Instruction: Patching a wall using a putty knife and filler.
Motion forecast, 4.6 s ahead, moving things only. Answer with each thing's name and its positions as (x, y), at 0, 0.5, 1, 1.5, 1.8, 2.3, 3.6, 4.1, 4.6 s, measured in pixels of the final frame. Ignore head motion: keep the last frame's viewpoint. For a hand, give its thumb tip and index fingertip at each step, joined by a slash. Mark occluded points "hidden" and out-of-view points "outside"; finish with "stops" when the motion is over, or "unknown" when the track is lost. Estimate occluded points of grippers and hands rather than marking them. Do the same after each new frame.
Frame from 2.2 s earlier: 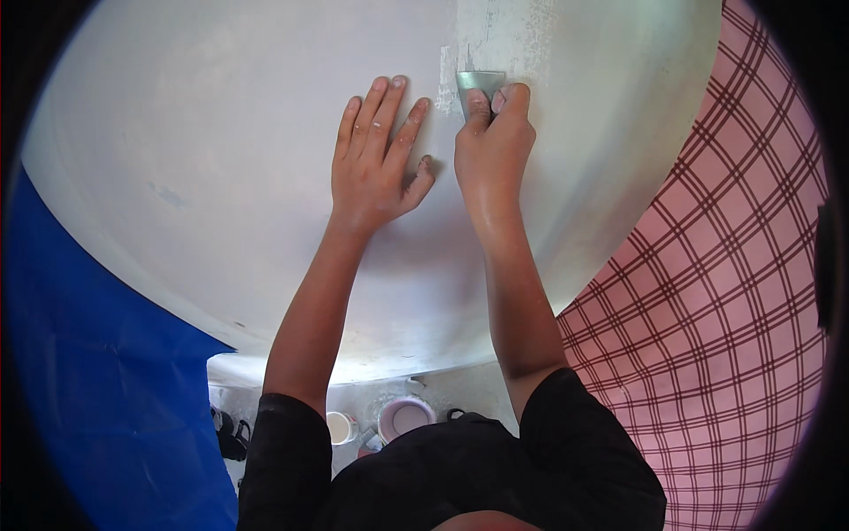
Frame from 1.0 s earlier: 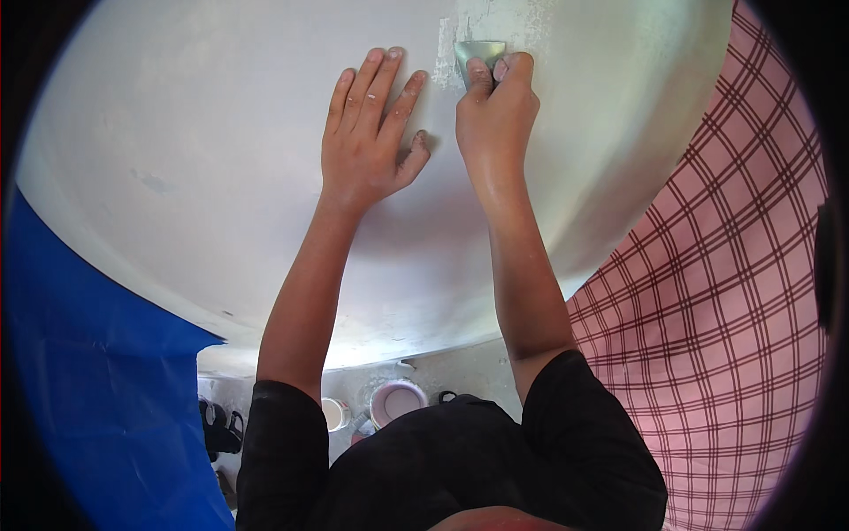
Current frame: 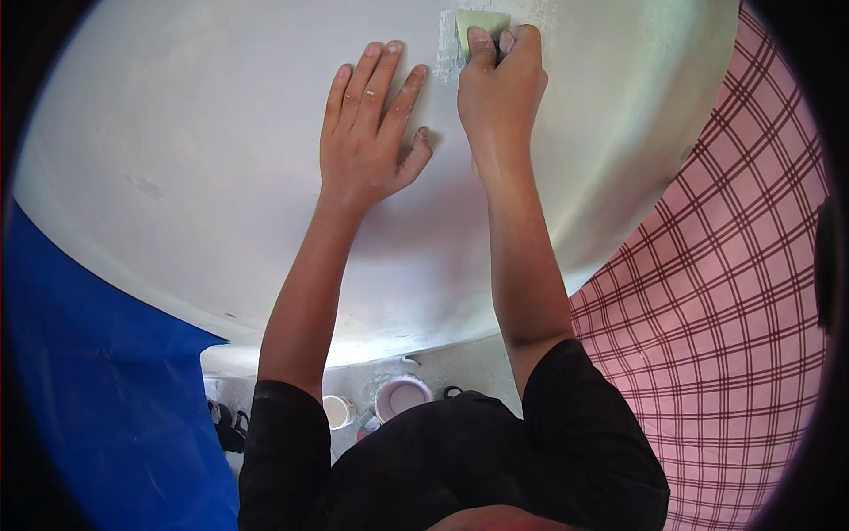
metal putty knife with wooden handle: (483, 42) (487, 58) (534, 93) (508, 105) (495, 126) (512, 120) (500, 111) (505, 110) (516, 104)
left hand: (412, 127)/(424, 71) (414, 128)/(423, 72) (424, 125)/(433, 74) (479, 176)/(475, 149) (478, 164)/(494, 168) (483, 168)/(475, 162) (461, 72)/(448, 36) (465, 79)/(452, 44) (469, 83)/(461, 46)
right hand: (478, 39)/(494, 45) (484, 56)/(501, 61) (535, 80)/(568, 57) (524, 77)/(530, 75) (507, 113)/(515, 99) (504, 123)/(522, 109) (507, 103)/(488, 142) (515, 101)/(498, 140) (526, 95)/(507, 132)

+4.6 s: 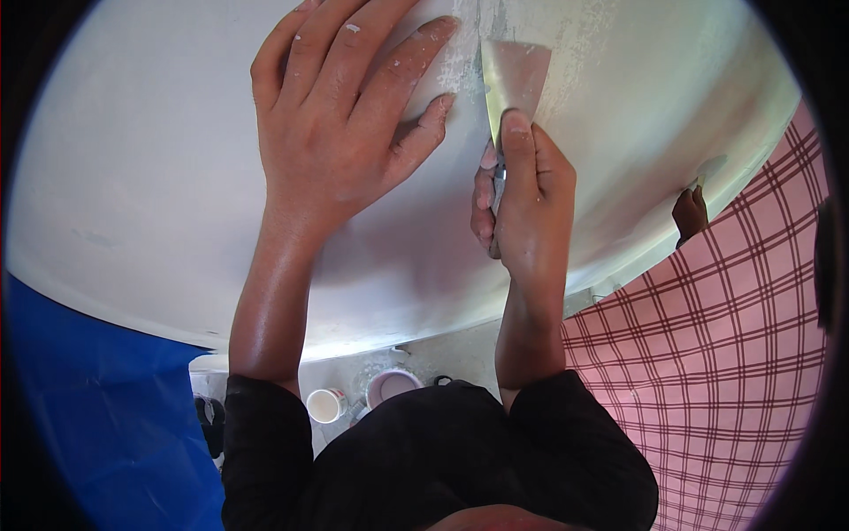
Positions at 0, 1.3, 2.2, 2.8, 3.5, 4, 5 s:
metal putty knife with wooden handle: (507, 119) (555, 117) (548, 126) (537, 115) (510, 108) (478, 113) (427, 86)
left hand: (435, 95)/(419, 40) (520, 87)/(517, 34) (498, 88)/(493, 17) unknown
right hand: (522, 107)/(491, 160) (568, 107)/(541, 148) (557, 115)/(536, 164) (549, 103)/(527, 161) (523, 90)/(500, 154) (489, 89)/(469, 158) (438, 54)/(421, 139)

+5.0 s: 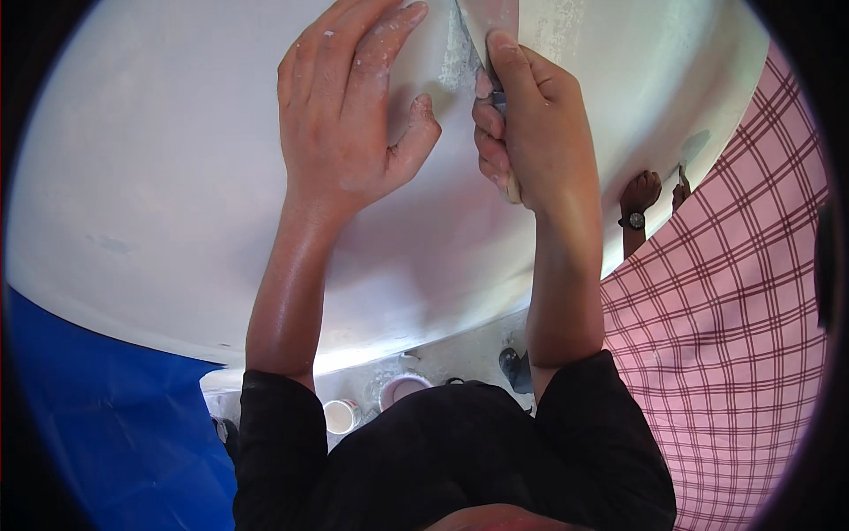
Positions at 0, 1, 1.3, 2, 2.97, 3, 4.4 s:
metal putty knife with wooden handle: (494, 61) (533, 132) (534, 128) (493, 143) (545, 256) (545, 259) (545, 61)
left hand: (416, 88)/(403, 7) (428, 80)/(422, 11) (459, 106)/(492, 52) (401, 131)/(400, 28) (544, 345)/(530, 259) (543, 349)/(532, 264) (534, 91)/(542, 94)
right hand: (503, 40)/(486, 99) (534, 113)/(502, 134) (538, 116)/(511, 130) (498, 152)/(486, 126) (547, 271)/(509, 292) (548, 277)/(508, 295) (540, 65)/(538, 97)

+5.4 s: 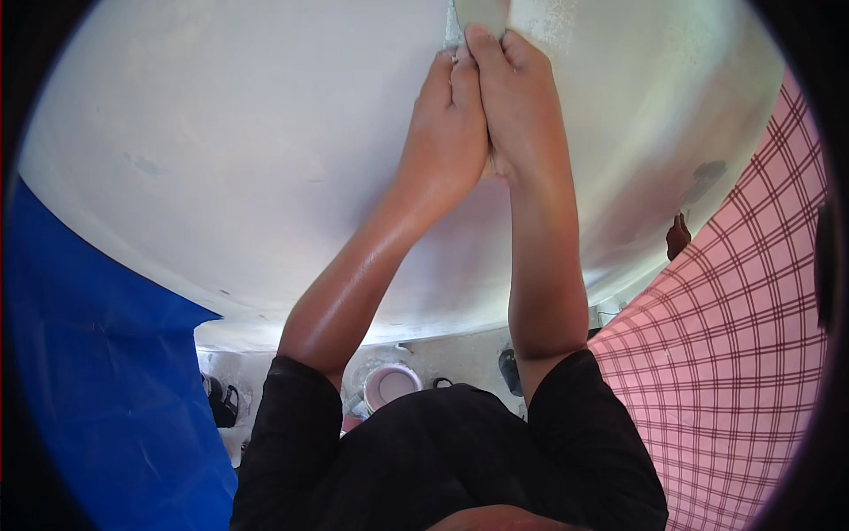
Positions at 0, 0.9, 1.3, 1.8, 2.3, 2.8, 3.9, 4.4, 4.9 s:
metal putty knife with wooden handle: (483, 27) (316, 59) (296, 52) (308, 42) (413, 487) (595, 485) (549, 452) (564, 445) (559, 370)
left hand: (465, 56)/(481, 68) (286, 146)/(341, 135) (261, 131)/(325, 143) (294, 159)/(338, 134) outside/(189, 492) outside/(473, 527) (548, 492)/(500, 430) (550, 481)/(535, 426) (546, 437)/(537, 384)
right hand: (476, 34)/(467, 68) (298, 74)/(312, 127) (266, 71)/(298, 136) (277, 53)/(296, 126) unknown

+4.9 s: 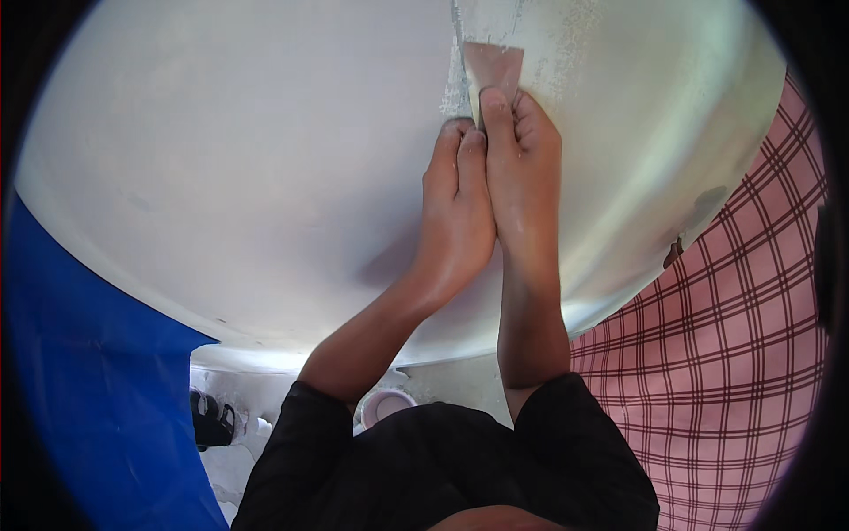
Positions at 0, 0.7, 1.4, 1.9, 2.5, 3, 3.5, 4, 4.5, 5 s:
metal putty knife with wooden handle: (491, 90) (466, 56) (494, 32) (488, 31) (524, 26) (530, 14) (608, 58) (548, 87) (535, 87) (555, 72)
left hand: (471, 135)/(487, 141) (444, 99)/(467, 107) (470, 63)/(490, 75) (465, 65)/(485, 74) (499, 58)/(515, 74) (512, 65)/(512, 79) (591, 76)/(602, 99) (532, 87)/(542, 100) (520, 74)/(535, 93) (539, 71)/(557, 97)
right hand: (494, 88)/(481, 115) (466, 54)/(459, 91) (492, 39)/(492, 78) (489, 32)/(482, 67) (523, 28)/(516, 61) (535, 22)/(523, 64) (611, 57)/(603, 77) (552, 66)/(548, 63) (538, 63)/(535, 76) (553, 66)/(542, 86)

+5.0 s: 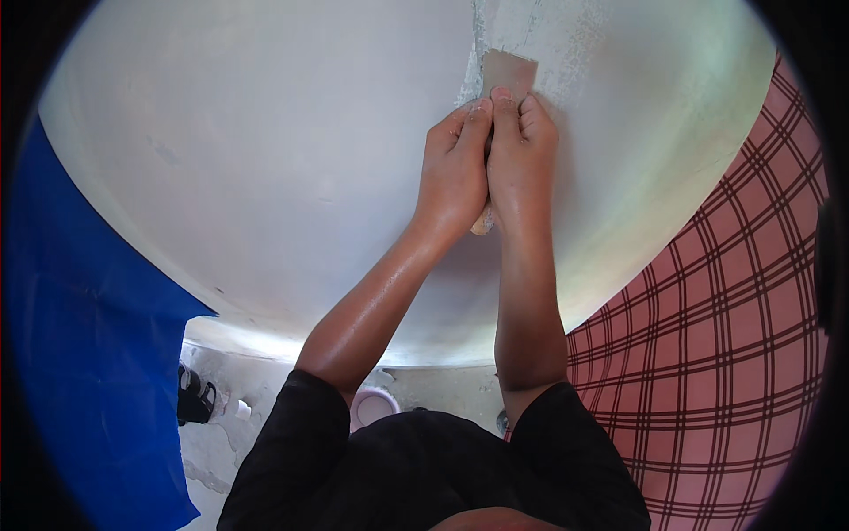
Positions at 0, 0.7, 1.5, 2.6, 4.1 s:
metal putty knife with wooden handle: (503, 101) (539, 98) (526, 86) (498, 47) (588, 162)
left hand: (483, 104)/(507, 131) (519, 104)/(538, 139) (507, 89)/(529, 123) (476, 50)/(500, 93) (503, 146)/(515, 162)
right hand: (499, 92)/(487, 120) (535, 95)/(527, 125) (523, 78)/(515, 109) (497, 43)/(487, 79) (605, 126)/(578, 150)

